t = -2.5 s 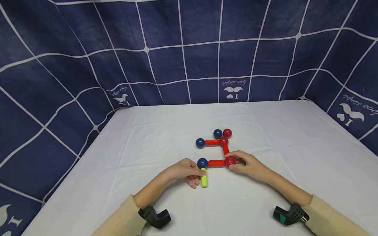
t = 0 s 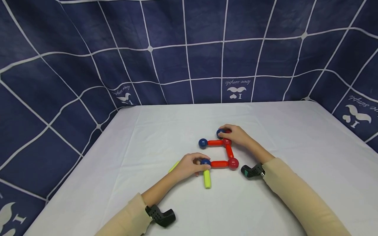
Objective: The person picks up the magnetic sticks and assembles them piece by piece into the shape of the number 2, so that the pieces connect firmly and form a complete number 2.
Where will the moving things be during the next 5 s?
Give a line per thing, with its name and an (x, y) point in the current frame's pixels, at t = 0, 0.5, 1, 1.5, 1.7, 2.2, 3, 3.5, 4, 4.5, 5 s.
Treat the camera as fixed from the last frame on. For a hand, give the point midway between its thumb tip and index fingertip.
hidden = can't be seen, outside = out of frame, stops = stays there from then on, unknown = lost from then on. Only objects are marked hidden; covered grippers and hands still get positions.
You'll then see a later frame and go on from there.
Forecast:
blue magnetic ball: (220, 133) (221, 131) (222, 152) (217, 182) (216, 188) (213, 194) (211, 197) (210, 192) stops
left hand: (209, 165) (209, 165) (208, 165) (208, 164) (208, 164) (208, 164) (209, 164) (209, 164) (208, 164) (208, 164) (192, 154)
right hand: (218, 132) (218, 131) (218, 153) (211, 184) (211, 191) (209, 196) (208, 196) (219, 174) (227, 162) stops

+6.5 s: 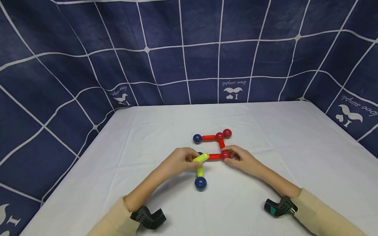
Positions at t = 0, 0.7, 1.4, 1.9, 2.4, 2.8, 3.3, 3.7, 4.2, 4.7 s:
yellow-green magnetic stick: (201, 159) (216, 179) stops
red magnetic ball: (227, 134) (227, 134) (227, 134) (227, 134) (227, 133) (228, 137) (230, 134) (230, 138) (233, 158) (234, 173)
left hand: (199, 165) (214, 184) stops
right hand: (221, 157) (221, 156) (222, 154) (232, 139) (226, 133) (225, 137) (227, 135) (227, 139) (227, 159) (228, 176)

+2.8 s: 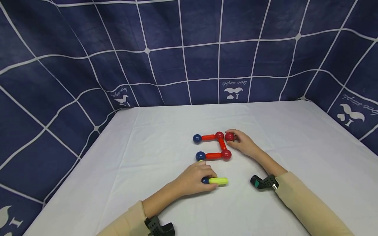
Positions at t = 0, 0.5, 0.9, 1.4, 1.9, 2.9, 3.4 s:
red magnetic ball: (229, 137) (231, 135) (231, 138) (234, 158) (235, 174) (233, 179) hidden
right hand: (226, 137) (227, 135) (228, 140) (228, 160) (229, 177) (229, 183) unknown

